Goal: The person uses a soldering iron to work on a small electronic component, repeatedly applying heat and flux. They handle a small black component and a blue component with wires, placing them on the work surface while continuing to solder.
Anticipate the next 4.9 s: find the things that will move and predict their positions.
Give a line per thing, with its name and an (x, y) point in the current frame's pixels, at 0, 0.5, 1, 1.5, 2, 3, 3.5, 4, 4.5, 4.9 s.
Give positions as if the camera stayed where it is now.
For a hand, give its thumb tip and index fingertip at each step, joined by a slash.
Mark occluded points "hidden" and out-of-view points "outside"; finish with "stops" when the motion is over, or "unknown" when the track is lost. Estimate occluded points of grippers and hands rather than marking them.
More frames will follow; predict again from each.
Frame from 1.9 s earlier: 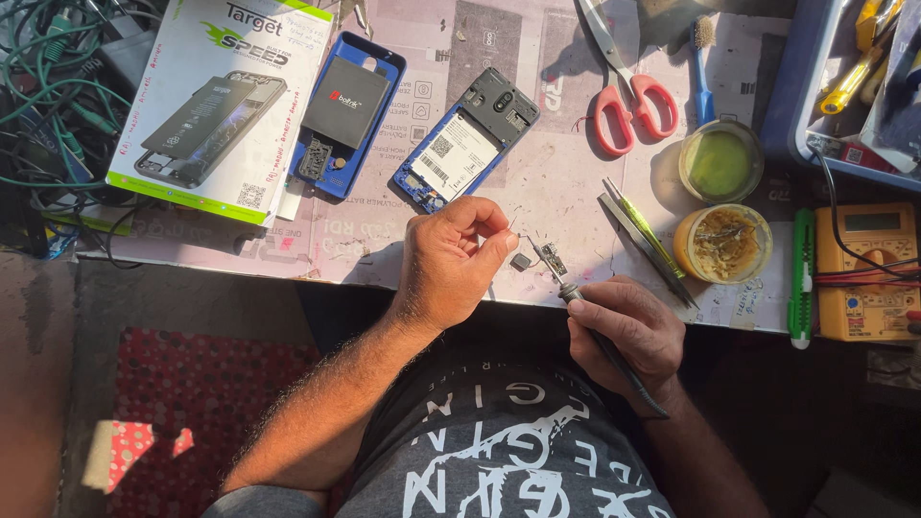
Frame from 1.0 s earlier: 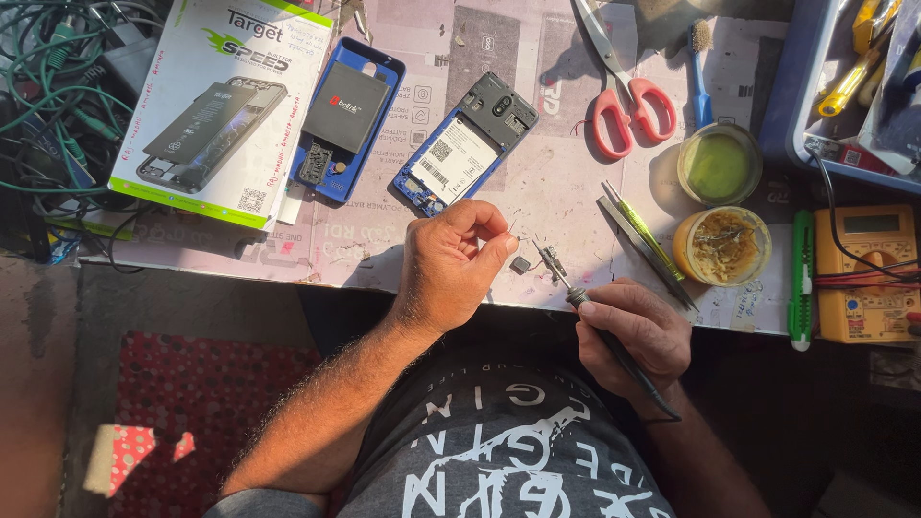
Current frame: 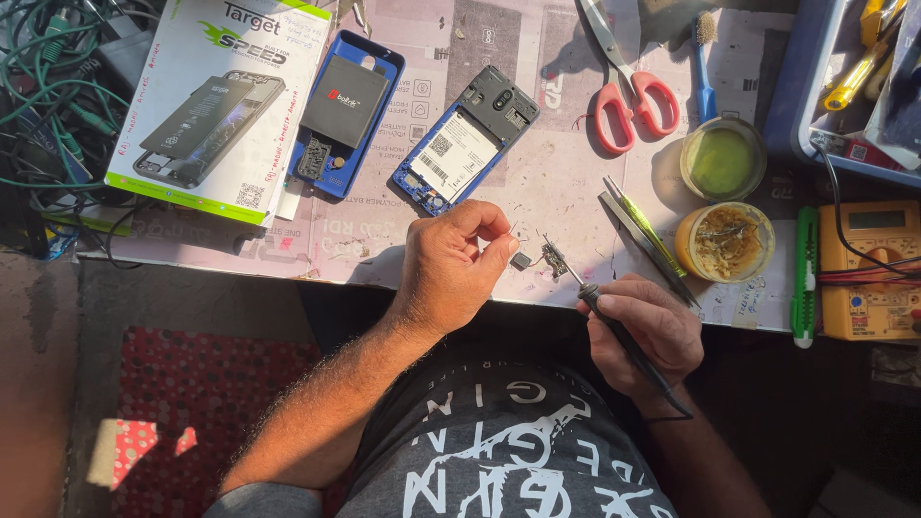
soldering iron: (612, 325) (607, 328) (600, 328) (597, 328) (595, 328) (605, 334) (596, 333) stops
thin piece of solder wire: (514, 235) (518, 256) (520, 256) (519, 256) (517, 254) (516, 250) stops
left hand: (512, 240)/(505, 233) (513, 258)/(510, 251) (515, 260)/(511, 254) (512, 258)/(509, 254) stops
right hand: (593, 313)/(609, 296) (585, 322)/(598, 302) (578, 323)/(589, 303) (576, 321)/(586, 300) (574, 322)/(583, 300) (587, 326)/(596, 306) (580, 326)/(587, 307) stops

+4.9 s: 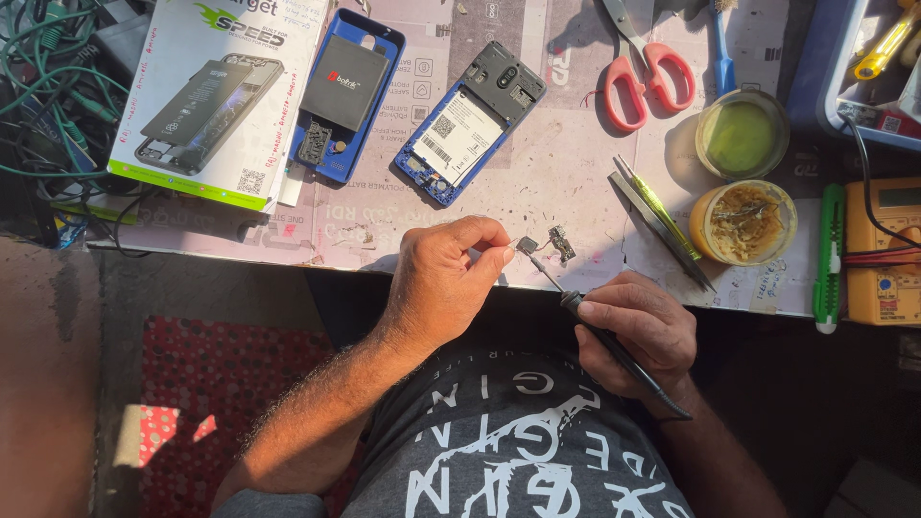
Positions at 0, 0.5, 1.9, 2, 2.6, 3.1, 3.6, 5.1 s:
soldering iron: (596, 329) (632, 344) (783, 425) (788, 425) (751, 398) (698, 357) (666, 347) (648, 363)
thin piece of solder wire: (514, 243) (512, 239) (640, 287) (649, 290) (631, 291) (565, 275) (547, 263) (555, 268)
left hand: (510, 249)/(506, 245) (506, 246)/(503, 242) (625, 288)/(616, 278) (631, 291)/(623, 279) (615, 292)/(608, 281) (554, 276)/(550, 268) (533, 263)/(527, 249) (540, 265)/(537, 261)
right hand: (580, 323)/(586, 305) (612, 336)/(626, 313) (775, 424)/(789, 389) (760, 421)/(792, 394) (720, 390)/(761, 370) (668, 362)/(698, 328) (639, 343)/(665, 311) (621, 348)/(633, 332)

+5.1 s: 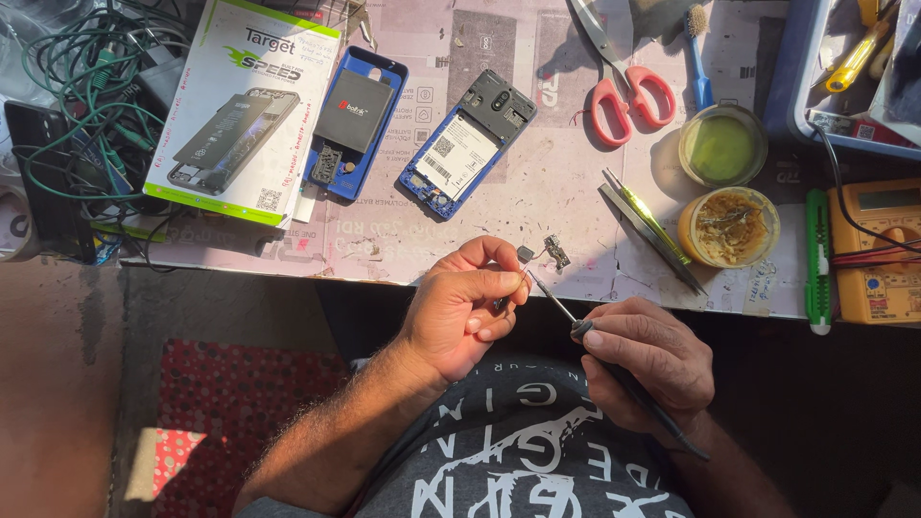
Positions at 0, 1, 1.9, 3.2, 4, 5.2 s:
soldering iron: (607, 361) (608, 361) (610, 361) (639, 358) (636, 358) (614, 313)
thin piece of solder wire: (524, 275) (524, 272) (524, 273) (515, 271) (517, 273) (545, 301)
left hand: (509, 273)/(506, 268) (508, 273)/(504, 268) (508, 273)/(505, 268) (500, 272)/(498, 264) (500, 274)/(498, 262) (540, 308)/(531, 283)
right hand: (584, 348)/(590, 331) (584, 347)/(591, 331) (587, 349)/(592, 332) (619, 352)/(632, 326) (616, 353)/(632, 326) (560, 320)/(584, 293)

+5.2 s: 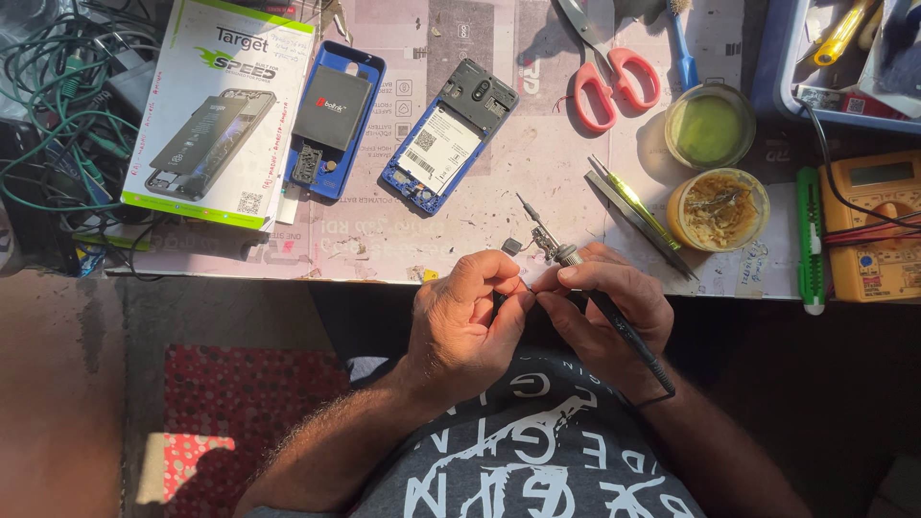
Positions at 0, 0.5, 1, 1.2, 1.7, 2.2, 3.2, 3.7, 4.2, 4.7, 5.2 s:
soldering iron: (596, 295) (604, 277) (612, 270) (608, 273) (604, 284) (634, 352) (596, 340) stops
thin piece of solder wire: (527, 286) (528, 285) (536, 284) (539, 277) (541, 279) (523, 266) (507, 266) (506, 265) (505, 264) (506, 265) (495, 256)
left hand: (523, 294)/(511, 268) (503, 286)/(509, 239) (520, 285)/(529, 279) (520, 274)/(530, 280) (531, 279)/(535, 284) (515, 274)/(515, 278) (497, 271)/(496, 283) (497, 272)/(496, 283) (497, 271)/(496, 281) (497, 269)/(497, 279) (484, 259)/(489, 270)
right hand: (543, 305)/(565, 276) (552, 290)/(579, 262) (562, 281)/(591, 255) (561, 285)/(586, 258) (551, 290)/(578, 263) (617, 356)/(623, 322) (567, 325)/(577, 315) (565, 324)/(572, 316) (564, 325)/(572, 314) (566, 322)/(573, 311) (570, 323)/(580, 311)

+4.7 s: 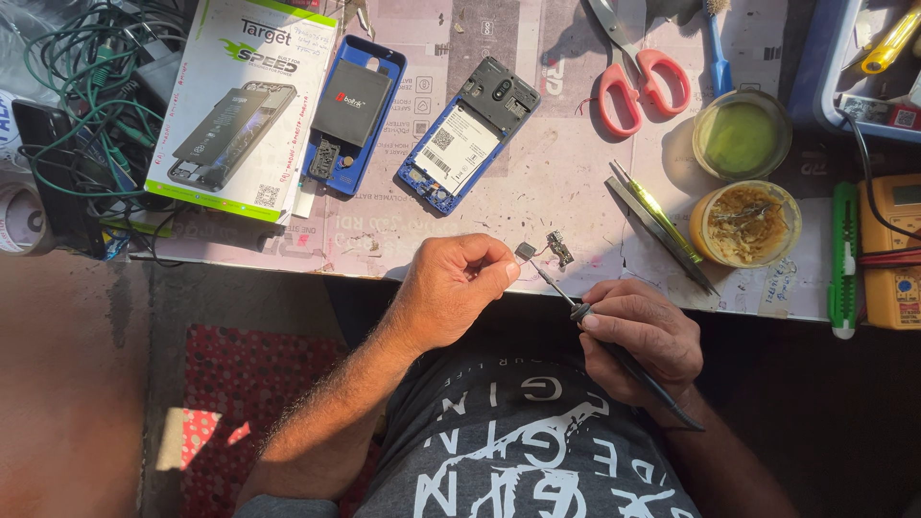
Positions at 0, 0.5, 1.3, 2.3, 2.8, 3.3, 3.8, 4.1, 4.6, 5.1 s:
soldering iron: (607, 342) (612, 343) (592, 333) stops
thin piece of solder wire: (522, 263) (511, 254) stops
left hand: (513, 267)/(512, 277) (500, 257)/(505, 268) (489, 246)/(497, 262) stops
right hand: (581, 325)/(588, 314) (584, 326)/(595, 314) (563, 319)/(571, 304) stops

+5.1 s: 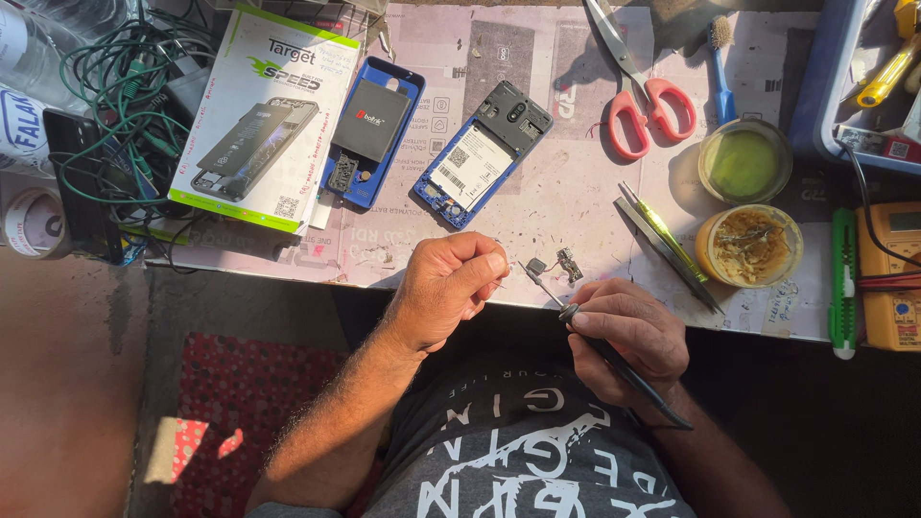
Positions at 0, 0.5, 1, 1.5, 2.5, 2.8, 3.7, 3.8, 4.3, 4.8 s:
soldering iron: (597, 344) (627, 340) (611, 330) (560, 301) (602, 362) (594, 357) (830, 442) (846, 442) (886, 440) (894, 450)
small black component wired to a tiny circuit board: (553, 265) (553, 265) (553, 265) (534, 263) (548, 269) (548, 269) hidden hidden hidden hidden
left hand: (500, 258)/(507, 272) (500, 259)/(507, 272) (507, 257)/(507, 271) (506, 254)/(505, 269) (508, 275)/(509, 280) (512, 274)/(512, 279) (715, 272)/(707, 263) (738, 267)/(734, 260) (724, 246)/(736, 244) (731, 244)/(743, 254)
right hand: (570, 329)/(579, 314) (597, 329)/(616, 311) (584, 317)/(602, 299) (515, 287)/(534, 274) (587, 362)/(595, 329) (577, 347)/(582, 332) (812, 431)/(860, 419) (823, 434)/(878, 422) (863, 433)/(914, 422) (863, 438)/(919, 429)

